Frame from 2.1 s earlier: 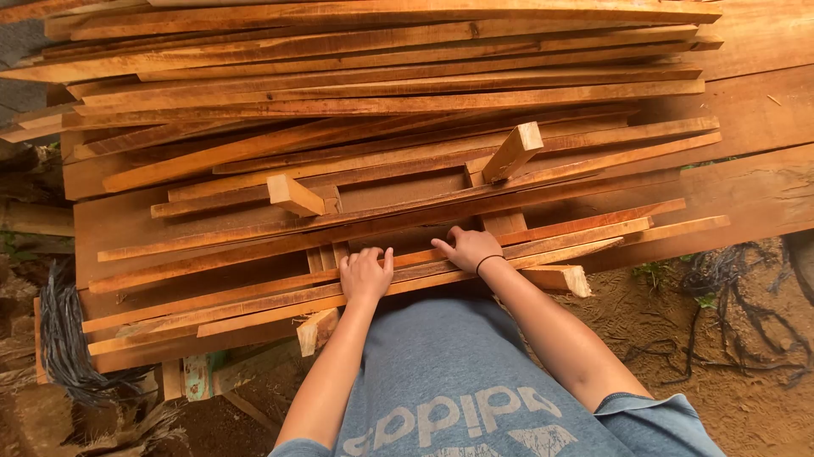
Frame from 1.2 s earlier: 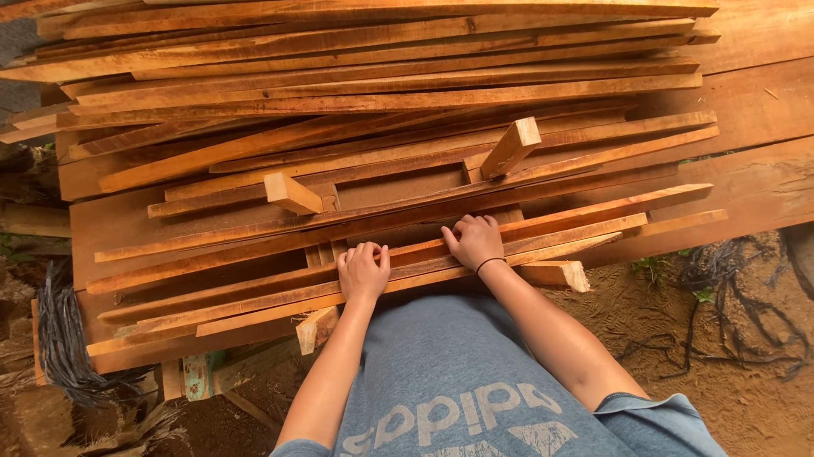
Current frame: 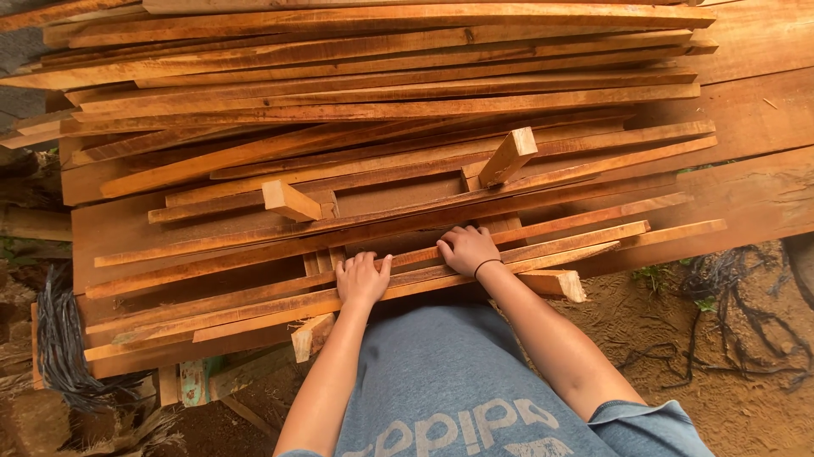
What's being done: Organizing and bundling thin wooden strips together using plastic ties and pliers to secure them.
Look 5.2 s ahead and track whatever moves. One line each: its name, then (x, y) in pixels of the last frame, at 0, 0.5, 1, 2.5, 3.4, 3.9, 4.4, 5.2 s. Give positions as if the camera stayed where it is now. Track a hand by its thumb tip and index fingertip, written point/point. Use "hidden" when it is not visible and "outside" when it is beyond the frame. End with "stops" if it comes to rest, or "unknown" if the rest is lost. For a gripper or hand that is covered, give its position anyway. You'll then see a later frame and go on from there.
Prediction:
orange wooden strip: (382, 230) (382, 230) (382, 230) (382, 230) (382, 230) (382, 230) (390, 238) (390, 253)
left hand: (387, 256)/(373, 258) (381, 258)/(376, 267) (380, 255)/(375, 257) (381, 259)/(376, 268) (379, 256)/(377, 255) (386, 254)/(366, 236) (388, 242)/(363, 238) (379, 241)/(373, 253)
right hand: (440, 242)/(444, 243) (427, 254)/(448, 261) (436, 247)/(447, 238) (442, 244)/(454, 252) (437, 238)/(444, 222) (433, 238)/(447, 216) (434, 236)/(444, 214) (435, 234)/(451, 241)

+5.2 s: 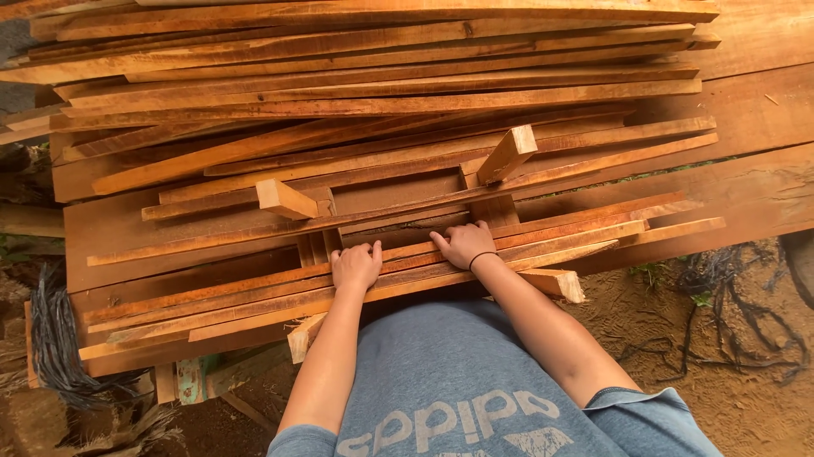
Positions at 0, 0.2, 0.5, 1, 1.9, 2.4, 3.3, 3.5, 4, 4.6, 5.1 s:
long wooden strip with dark edge: (404, 207) (404, 207) (404, 207) (404, 207) (412, 239) stops
short pale wooden strip: hidden hidden hidden hidden (385, 228) (387, 229) (396, 264) stops
left hand: (377, 242)/(370, 254) (375, 244)/(367, 251) (374, 244)/(371, 252) (375, 249)/(371, 260) (386, 250)/(368, 235) (388, 246)/(360, 225) (382, 265)/(380, 266) (388, 267)/(375, 260) (384, 263)/(375, 257) (385, 258)/(376, 258) (393, 275)/(389, 264)
right hand: (432, 235)/(449, 242) (430, 238)/(449, 235) (439, 233)/(451, 236) (440, 234)/(449, 244) (435, 237)/(440, 212) (420, 236)/(438, 209) (435, 265)/(439, 249) (431, 263)/(439, 241) (434, 259)/(441, 240) (423, 264)/(435, 244) (429, 266)/(435, 252)

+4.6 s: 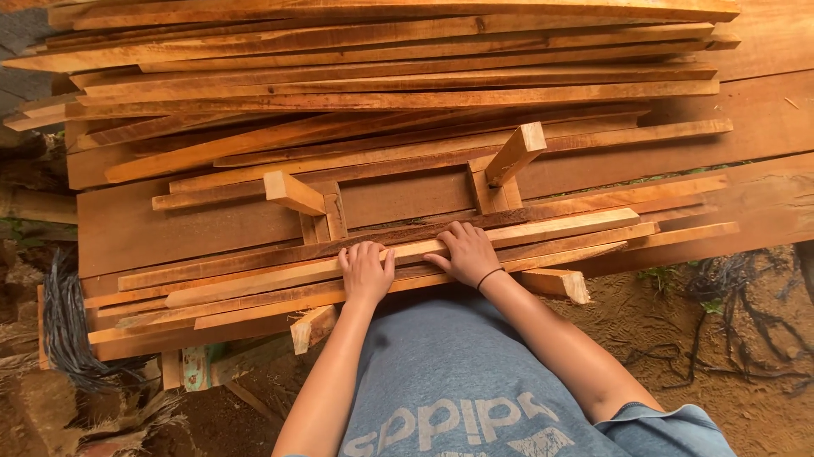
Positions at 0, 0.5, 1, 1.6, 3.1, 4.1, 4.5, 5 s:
pointed wooden strip with bark edge: (397, 273) (397, 273) (397, 273) (397, 273) (397, 273) (398, 275) (392, 278) (376, 278)
long golden wooden strip: (413, 278) (413, 278) (413, 278) (413, 278) (413, 278) (408, 279) (406, 283) (383, 284)
long wooden strip with dark edge: (420, 231) (420, 231) (420, 231) (416, 233) (417, 247) (412, 251) (408, 251) (386, 252)
short pale wooden strip: (406, 253) (405, 257) (406, 261) (404, 264) (406, 263) (404, 261) (401, 264) (385, 267)
left hand: (391, 252)/(382, 251) (398, 268)/(394, 257) (400, 265)/(391, 263) (385, 231)/(380, 238) (398, 263)/(385, 251) (400, 252)/(387, 252) (378, 294)/(389, 310) (390, 306)/(400, 294)
right hand: (428, 259)/(441, 239) (435, 261)/(440, 247) (436, 259)/(444, 250) (429, 224)/(451, 225) (431, 290)/(436, 239) (448, 290)/(438, 241) (455, 281)/(436, 241) (452, 282)/(432, 236)

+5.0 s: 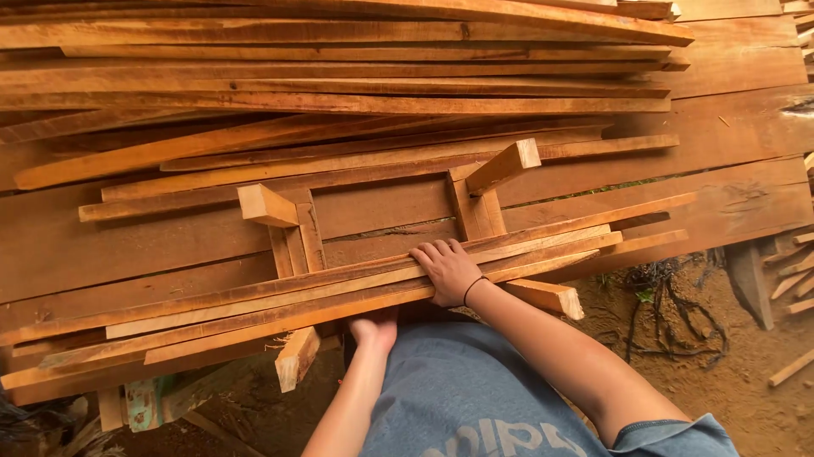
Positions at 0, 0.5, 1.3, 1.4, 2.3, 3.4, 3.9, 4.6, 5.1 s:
short tapered wooden strip: (379, 301) (381, 291) (378, 251) (382, 251) (399, 305) (414, 300) stops
pointed wooden strip with bark edge: (356, 296) (358, 286) (356, 248) stops
long golden wooden strip: (362, 301) (369, 290) (377, 249) (383, 249) stops
long wooden strip with dark edge: (366, 268) (369, 259) (384, 219) (388, 220) stops
short pale wooden strip: (362, 282) (368, 273) (370, 232) stops
left hand: (369, 322)/(379, 309) (366, 296)/(377, 285) (365, 265)/(372, 259) (379, 276)/(381, 269) (367, 319)/(363, 304) (381, 312)/(372, 299) (366, 281)/(358, 262) (365, 282)/(356, 263) (366, 283)/(353, 255)
right hand: (438, 298)/(416, 251) (436, 287)/(414, 244) (405, 259)/(393, 204) (406, 260)/(398, 205) (427, 305)/(420, 290) (433, 303)/(441, 288) (438, 265)/(442, 245) (429, 276)/(441, 247) (432, 270)/(444, 234)

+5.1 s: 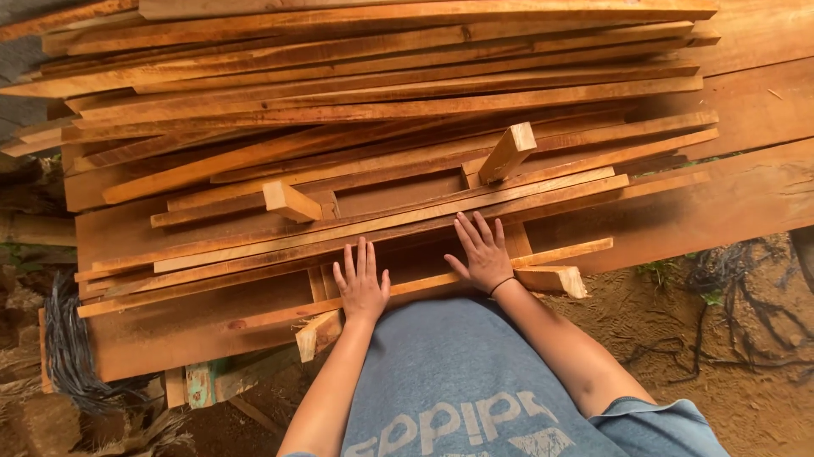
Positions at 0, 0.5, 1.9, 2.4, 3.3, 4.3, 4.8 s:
pointed wooden strip with bark edge: (378, 236) (378, 236) (378, 236) (379, 245) (392, 286) (402, 286) (403, 286)
left hand: (385, 272)/(371, 244) (392, 269)/(367, 240) (397, 261)/(372, 231) (380, 258)/(373, 241) (386, 303)/(386, 280) (381, 307)/(375, 287) (383, 306)/(385, 287)
right hand: (445, 256)/(454, 221) (445, 252)/(456, 216) (444, 252)/(455, 213) (454, 241)/(454, 221) (471, 286)/(468, 262) (472, 288)/(470, 263) (470, 284)/(461, 267)

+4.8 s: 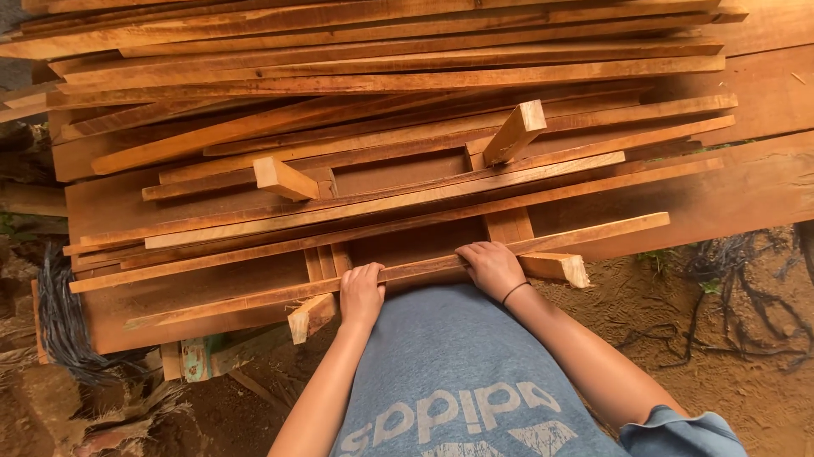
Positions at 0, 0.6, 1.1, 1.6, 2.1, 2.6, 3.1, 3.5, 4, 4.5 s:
long golden wooden strip: (398, 225) (398, 225) (394, 228) (400, 239) (402, 251) (407, 257) (415, 250) (410, 257) stops
left hand: (380, 289)/(383, 270) (393, 285)/(380, 273) (387, 246)/(374, 228) (396, 250)/(370, 226) (390, 249)/(375, 247) (386, 245)/(374, 250) (383, 245)/(376, 249) (379, 247)/(377, 261) (380, 247)/(377, 245) (386, 248)/(367, 229)
right hand: (469, 270)/(461, 253) (452, 277)/(456, 261) (444, 228)/(447, 218) (442, 236)/(449, 221) (438, 237)/(452, 235) (436, 239)/(455, 242) (440, 236)/(450, 236) (444, 236)/(454, 247) (445, 231)/(451, 207) (439, 234)/(457, 226)

